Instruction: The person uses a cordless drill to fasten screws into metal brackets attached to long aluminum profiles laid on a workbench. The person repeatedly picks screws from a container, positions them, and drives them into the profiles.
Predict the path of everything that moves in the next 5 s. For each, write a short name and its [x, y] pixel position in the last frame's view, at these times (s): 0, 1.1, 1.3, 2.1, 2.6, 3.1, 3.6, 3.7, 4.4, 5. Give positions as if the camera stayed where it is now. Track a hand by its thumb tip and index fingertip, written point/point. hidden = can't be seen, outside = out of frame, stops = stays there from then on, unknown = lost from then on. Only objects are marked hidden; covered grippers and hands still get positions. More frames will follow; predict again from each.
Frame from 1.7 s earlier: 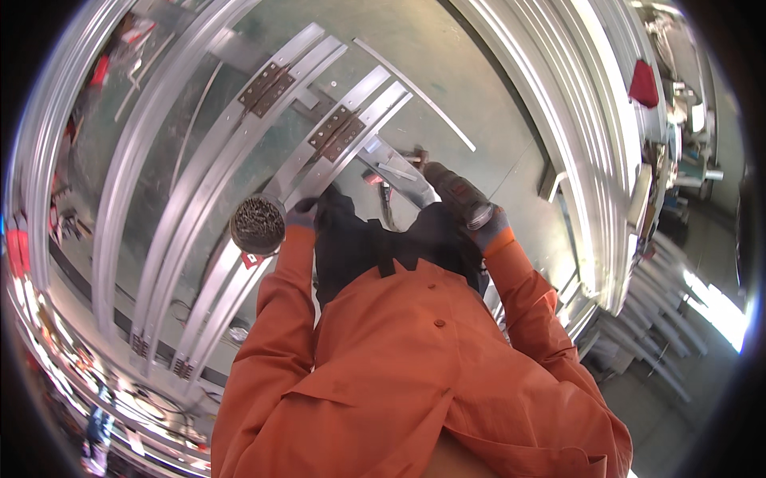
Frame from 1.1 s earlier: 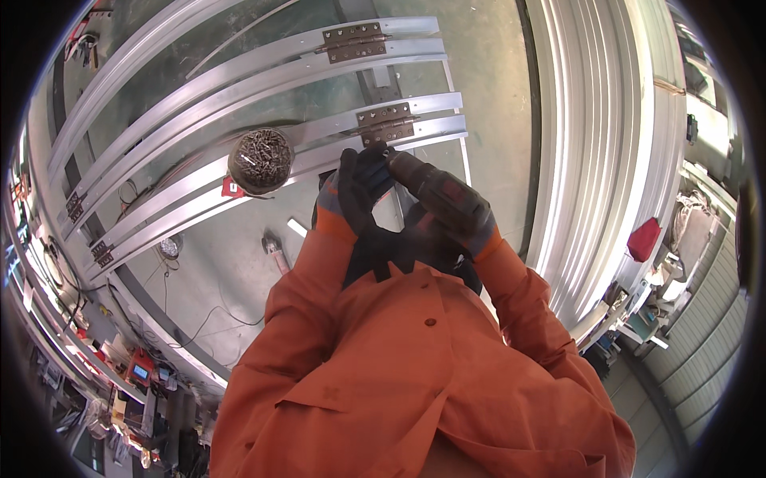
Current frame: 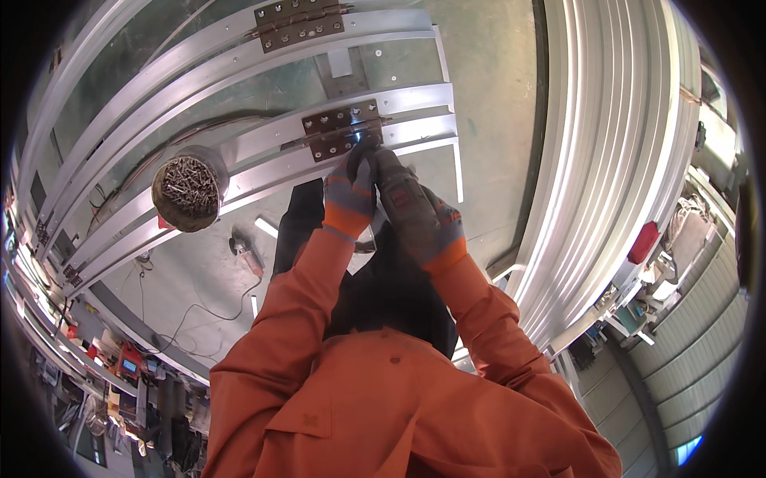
cordless drill: [405, 203] [416, 153] [417, 151] [406, 129] [418, 118] [401, 141] [410, 133] [401, 128] [392, 145] [384, 138]
left hand: [369, 157]/[368, 143] [373, 124]/[364, 114] [371, 124]/[365, 115] [448, 127]/[433, 123] [455, 110]/[448, 100] [434, 162]/[425, 148] [428, 131]/[426, 120] [424, 127]/[411, 115] [416, 143]/[403, 129] [391, 136]/[385, 122]
right hand: [399, 214]/[402, 191] [401, 172]/[408, 154] [401, 171]/[409, 154] [436, 146]/[414, 136] [460, 96]/[433, 96] [436, 168]/[426, 162] [407, 157]/[407, 149] [401, 158]/[401, 144] [387, 184]/[388, 161] [389, 183]/[388, 163]

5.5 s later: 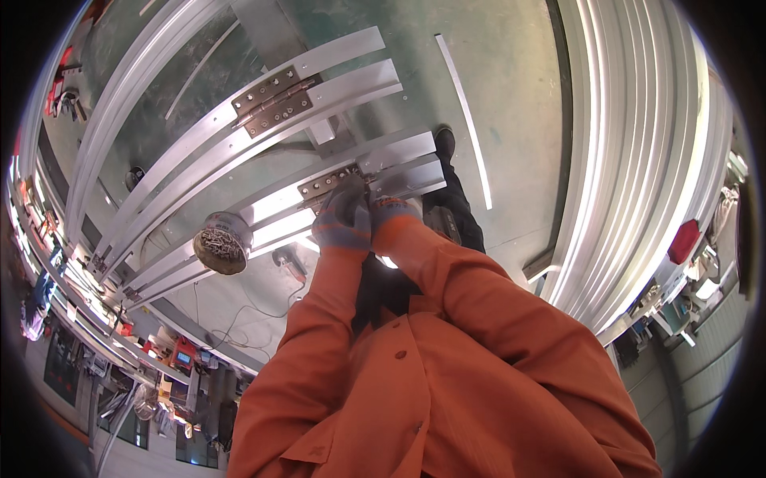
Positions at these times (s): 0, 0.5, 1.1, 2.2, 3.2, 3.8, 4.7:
cordless drill: [361, 198] [370, 201] [362, 193] [358, 198] [385, 204] [403, 212] [401, 201]
left hand: [359, 203]/[355, 189] [373, 206]/[373, 192] [357, 190]/[359, 177] [353, 196]/[352, 180] [390, 218]/[387, 190] [392, 240]/[390, 213] [394, 241]/[388, 212]
right hand: [378, 235]/[378, 209] [373, 237]/[377, 204] [376, 229]/[376, 195] [371, 226]/[370, 208] [394, 227]/[391, 210] [410, 258]/[406, 240] [419, 247]/[411, 229]

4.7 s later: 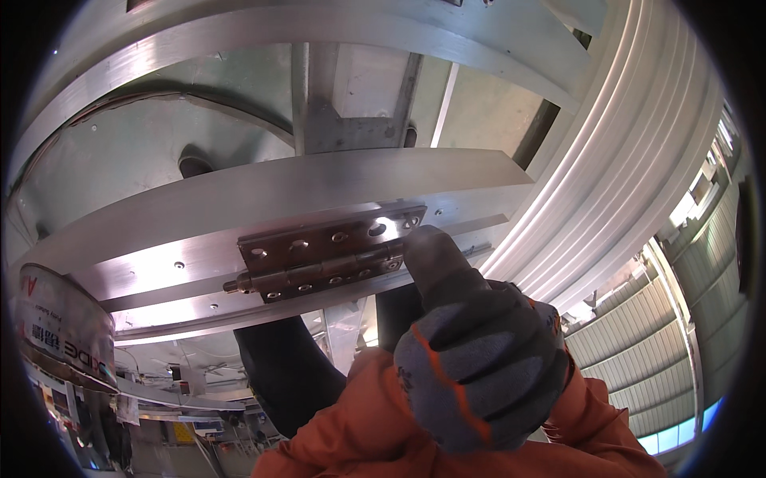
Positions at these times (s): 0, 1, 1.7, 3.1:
cordless drill: [455, 293] [484, 348] [441, 394] [363, 316]
left hand: [463, 381]/[482, 344] [78, 297]/[54, 282] [222, 396]/[230, 362] [286, 273]/[275, 250]
right hand: [471, 367]/[466, 343] [460, 375]/[459, 357] [424, 396]/[420, 400] [359, 352]/[354, 295]

